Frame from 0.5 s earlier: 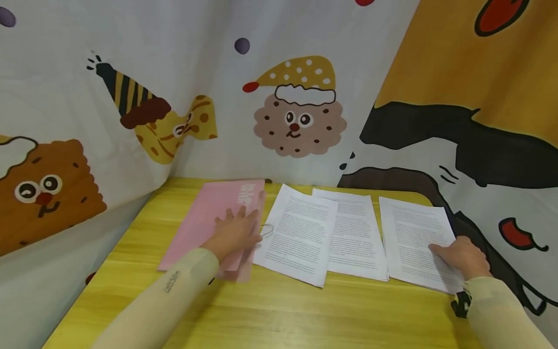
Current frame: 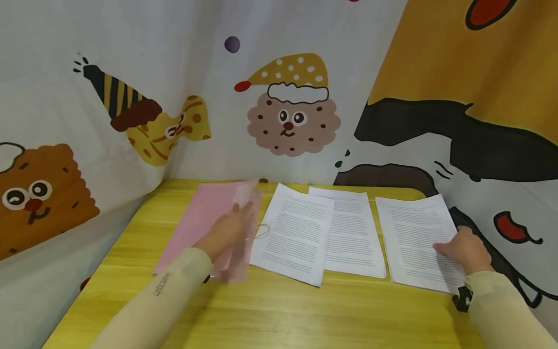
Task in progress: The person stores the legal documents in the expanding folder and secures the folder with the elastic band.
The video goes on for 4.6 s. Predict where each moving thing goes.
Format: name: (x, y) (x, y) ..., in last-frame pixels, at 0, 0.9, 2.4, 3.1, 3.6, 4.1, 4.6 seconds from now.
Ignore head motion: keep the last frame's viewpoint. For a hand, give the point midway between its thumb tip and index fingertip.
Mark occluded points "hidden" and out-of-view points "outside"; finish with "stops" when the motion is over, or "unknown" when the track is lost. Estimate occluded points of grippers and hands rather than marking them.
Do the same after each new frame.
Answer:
pink expanding folder: (212, 230) (222, 235) (220, 239) stops
stack of printed documents: (418, 241) (430, 256) (424, 207) (311, 234) (301, 240) (281, 226) (263, 231)
left hand: (248, 209) (225, 206) (222, 206) (221, 205) (225, 207) (229, 207) (231, 206)
right hand: (454, 243) (472, 251) (456, 195) (333, 218) (322, 221) (308, 213) (293, 219)

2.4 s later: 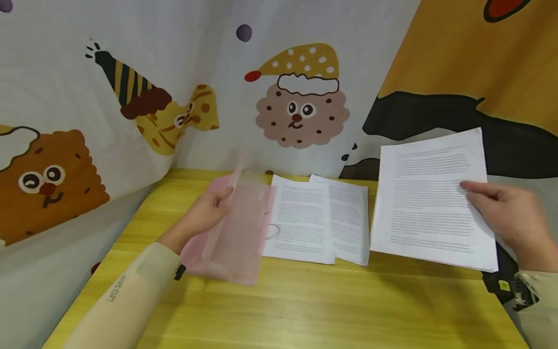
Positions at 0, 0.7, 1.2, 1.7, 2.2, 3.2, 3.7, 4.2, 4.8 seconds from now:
stack of printed documents: (432, 202) (318, 226) (308, 232) (288, 217) (270, 222) (256, 226) (250, 226) (245, 226) (246, 228)
left hand: (230, 197) (229, 196) (234, 197) (238, 198) (239, 197) (240, 198) (241, 199) stops
right hand: (464, 191) (340, 211) (328, 214) (314, 206) (299, 211) (287, 217) (275, 217) (264, 217) (264, 220)

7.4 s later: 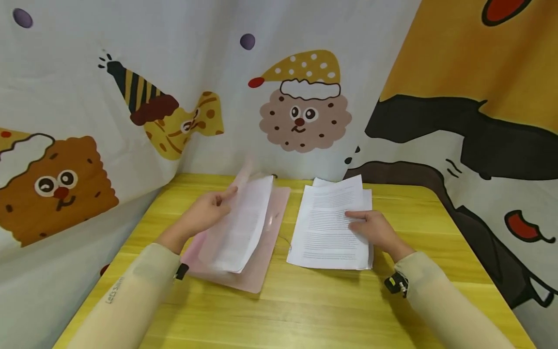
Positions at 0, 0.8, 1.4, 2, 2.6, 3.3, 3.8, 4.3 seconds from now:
pink expanding folder: (233, 233) (238, 234) (235, 235) (234, 234) (240, 233) (246, 232) stops
stack of printed documents: (242, 225) (245, 227) (246, 229) (248, 227) (253, 227) (258, 227) stops
stack of printed documents: (330, 225) (342, 216) (325, 225) (315, 242) (290, 229) (277, 239) (276, 239) (270, 244)
left hand: (234, 198) (233, 198) (236, 201) (241, 198) (246, 198) (250, 199) stops
right hand: (349, 220) (357, 211) (344, 216) (329, 229) (310, 226) (286, 227) (297, 229) (282, 231)

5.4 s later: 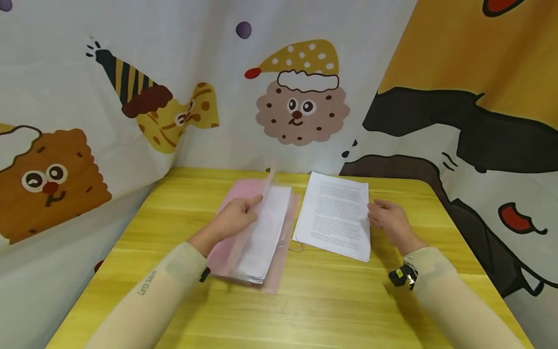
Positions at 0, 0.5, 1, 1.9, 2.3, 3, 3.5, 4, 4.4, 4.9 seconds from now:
pink expanding folder: (251, 232) (247, 233) (246, 233) (242, 231) (244, 236) (245, 243) (247, 242) (249, 234) (251, 231) (252, 230)
stack of printed documents: (262, 233) (265, 237) (264, 236) (251, 225) (254, 232) (254, 241) (259, 238) (264, 232) (267, 228) (267, 227)
stack of printed documents: (335, 215) (328, 214) (328, 215) (350, 220) (364, 201) (366, 198) (340, 215) (314, 238) (313, 239) (310, 233)
left hand: (259, 205) (267, 213) (266, 212) (239, 194) (245, 202) (251, 212) (254, 206) (259, 201) stops
right hand: (372, 203) (370, 206) (353, 207) (371, 217) (383, 207) (383, 206) (357, 218) (335, 233) (333, 234) (328, 229)

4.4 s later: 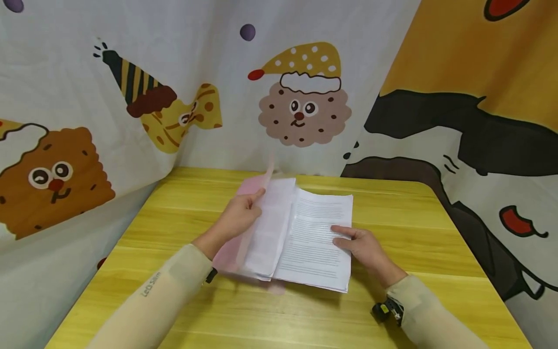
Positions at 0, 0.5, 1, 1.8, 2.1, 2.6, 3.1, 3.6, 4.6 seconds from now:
pink expanding folder: (253, 231) (253, 230) (253, 228) (250, 229) (250, 231) (253, 231) (257, 231) (270, 236) (270, 235)
stack of printed documents: (269, 228) (269, 227) (266, 223) (264, 223) (265, 228) (267, 226) (271, 228) (281, 230) (281, 228)
stack of printed documents: (314, 239) (311, 233) (308, 226) (306, 223) (309, 227) (300, 238) (301, 240) (299, 249) (299, 250)
right hand: (334, 234) (329, 230) (326, 226) (326, 223) (328, 224) (315, 228) (319, 225) (306, 222) (305, 229)

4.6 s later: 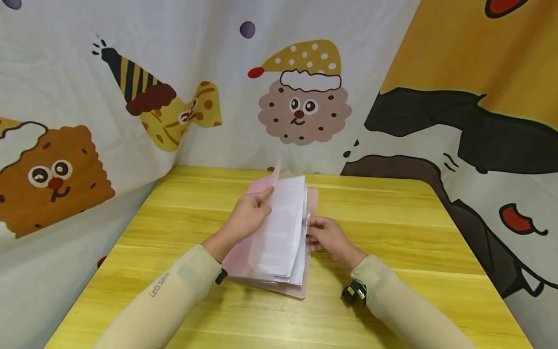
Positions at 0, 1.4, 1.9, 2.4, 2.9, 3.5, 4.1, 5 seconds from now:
left hand: (271, 196) (278, 222) (284, 238) (289, 238) unknown
right hand: (306, 227) (336, 220) (332, 222) (334, 218) (309, 223) (302, 232) (295, 233) (297, 234)

